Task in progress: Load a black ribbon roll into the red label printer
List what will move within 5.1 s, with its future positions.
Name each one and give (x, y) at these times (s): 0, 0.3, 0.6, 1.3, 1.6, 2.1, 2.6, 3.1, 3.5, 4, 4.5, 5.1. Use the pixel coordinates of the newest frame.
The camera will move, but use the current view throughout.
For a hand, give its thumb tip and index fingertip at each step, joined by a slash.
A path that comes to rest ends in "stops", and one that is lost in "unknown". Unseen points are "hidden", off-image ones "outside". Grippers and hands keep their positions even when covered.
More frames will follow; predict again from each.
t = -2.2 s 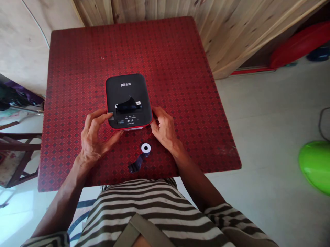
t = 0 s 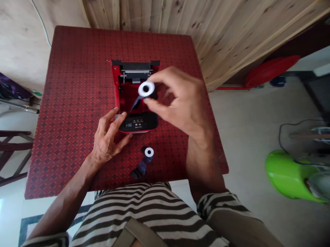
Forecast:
red label printer with black lid: (135, 95) (135, 95) (135, 95) (135, 95) (135, 95) (135, 95) (135, 95) (135, 95) (138, 101) (137, 103) stops
black ribbon roll with white core: (147, 91) (191, 94) (179, 103) stops
black ribbon roll with white core: (148, 154) (148, 154) (148, 154) (148, 154) (153, 113) (135, 105) (134, 111) (133, 107) (136, 111) hidden hidden hidden
left hand: (131, 135)/(126, 114) (132, 135)/(127, 114) (133, 135)/(127, 114) (134, 138)/(127, 114) (131, 136)/(126, 115) (130, 136)/(121, 113) (128, 139)/(116, 110) (122, 81)/(106, 47) (131, 111)/(130, 85) (131, 143)/(133, 105) (132, 140)/(131, 107) (131, 135)/(122, 114)
right hand: (149, 98)/(146, 90) (185, 98)/(193, 92) (173, 107)/(179, 102) (146, 156)/(142, 149) (153, 119)/(145, 108) (137, 104)/(133, 107) (131, 114)/(124, 110) (137, 109)/(132, 117) (138, 121)/(130, 125) (138, 121)/(131, 125) (144, 124)/(138, 110) (144, 132)/(153, 109)

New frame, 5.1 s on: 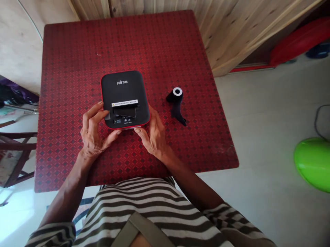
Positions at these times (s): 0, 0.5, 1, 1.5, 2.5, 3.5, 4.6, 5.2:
black ribbon roll with white core: (176, 94) (176, 94) (176, 94) (176, 94) (176, 94) (176, 94) (120, 98) (124, 99)
black ribbon roll with white core: hidden hidden hidden (125, 101) (123, 99) (139, 147) stops
right hand: (135, 128)/(144, 103) (135, 128)/(144, 105) (136, 128)/(144, 105) (136, 128)/(143, 106) (114, 102)/(120, 101) (142, 154)/(142, 135) (126, 101)/(116, 98) (126, 99)/(120, 101)

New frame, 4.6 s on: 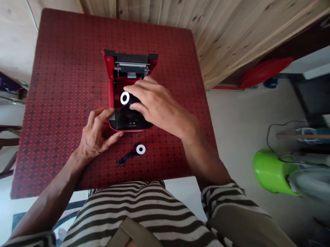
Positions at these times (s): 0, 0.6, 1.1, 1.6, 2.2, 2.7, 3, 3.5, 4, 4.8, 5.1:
red label printer with black lid: (130, 88) (130, 88) (130, 88) (132, 96) (132, 99) (130, 100) (129, 100) (131, 89) stops
black ribbon roll with white core: (127, 99) (128, 99) (127, 108) (127, 106) hidden hidden hidden hidden hidden (129, 103) (128, 102)
left hand: (123, 134)/(113, 108) (122, 134)/(114, 109) (117, 112)/(93, 60) (114, 89)/(122, 76) (125, 134)/(128, 104) (128, 136)/(124, 106) (125, 137)/(124, 105) (122, 133)/(112, 112) stops
right hand: (133, 103)/(123, 97) (129, 100)/(123, 101) (122, 111)/(120, 111) (128, 115)/(125, 120) (131, 118)/(123, 121) (131, 119)/(123, 121) (135, 122)/(128, 108) (155, 112)/(145, 110) (154, 113)/(144, 112) (157, 111)/(151, 106) (129, 102)/(126, 102)

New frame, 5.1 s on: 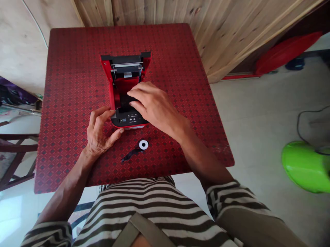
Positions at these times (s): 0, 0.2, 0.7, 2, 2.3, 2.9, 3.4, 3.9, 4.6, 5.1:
black ribbon roll with white core: (128, 101) (128, 97) (125, 98) (168, 102) stops
black ribbon roll with white core: (143, 145) (143, 145) (143, 145) (143, 145) (144, 146) (137, 103) (129, 99) (129, 99) (125, 102) (128, 101)
left hand: (124, 130)/(115, 112) (123, 130)/(115, 112) (123, 131)/(115, 112) (125, 133)/(116, 111) (126, 134)/(115, 111) (123, 132)/(116, 112) (124, 133)/(117, 111) (125, 132)/(115, 110) (116, 132)/(105, 103) (116, 78)/(113, 53)
right hand: (129, 101)/(126, 101) (122, 100)/(123, 99) (114, 101)/(121, 99) (150, 144)/(149, 131) (140, 151)/(140, 141) (137, 117)/(132, 99) (133, 101)/(127, 101) (131, 100)/(127, 101) (127, 110)/(126, 115) (133, 114)/(125, 119)

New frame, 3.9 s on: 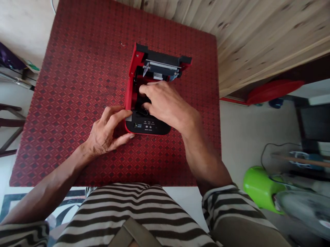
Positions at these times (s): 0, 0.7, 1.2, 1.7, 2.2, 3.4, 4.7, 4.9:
red label printer with black lid: (154, 88) (154, 88) (151, 93) (149, 100) stops
black ribbon roll with white core: (144, 99) (146, 105) (150, 106) hidden hidden hidden hidden hidden
left hand: (133, 136)/(131, 111) (129, 137)/(123, 100) (151, 75)/(152, 41) (138, 137)/(149, 104) (137, 139)/(144, 106) (135, 133)/(131, 110) (132, 136)/(129, 113) (132, 135)/(127, 112)
right hand: (147, 101)/(140, 100) (147, 114)/(142, 119) (153, 121)/(142, 124) (154, 126)/(142, 126) (155, 127)/(144, 122) (152, 137)/(170, 115) (160, 138)/(170, 118) (160, 137)/(170, 118)

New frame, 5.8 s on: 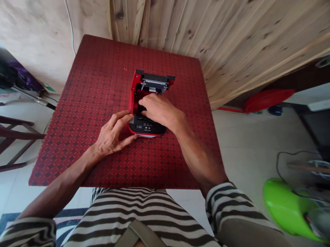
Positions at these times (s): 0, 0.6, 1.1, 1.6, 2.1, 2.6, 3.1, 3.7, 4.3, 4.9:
red label printer with black lid: (150, 102) (150, 102) (150, 102) (150, 102) (150, 102) (150, 102) (150, 102) (149, 107) (148, 108) (150, 110)
black ribbon roll with white core: (180, 119) (180, 119) (180, 119) (176, 117) (158, 111) (142, 108) (145, 110) (150, 112) hidden hidden
black ribbon roll with white core: (142, 108) (163, 150) (156, 149) stops
left hand: (136, 136)/(134, 115) (136, 137)/(134, 115) (137, 136)/(136, 114) (137, 136)/(135, 114) (135, 136)/(135, 115) (135, 136)/(134, 116) (132, 130)/(127, 106) (153, 96)/(150, 73) (144, 139)/(149, 111) (135, 136)/(134, 117)
right hand: (143, 110)/(141, 112) (164, 153)/(161, 145) (177, 142)/(177, 137) (172, 122)/(174, 116) (162, 122)/(161, 112) (149, 110)/(145, 110) (155, 113)/(139, 105) (156, 123)/(150, 125) (157, 125)/(151, 124) (165, 123)/(161, 123)

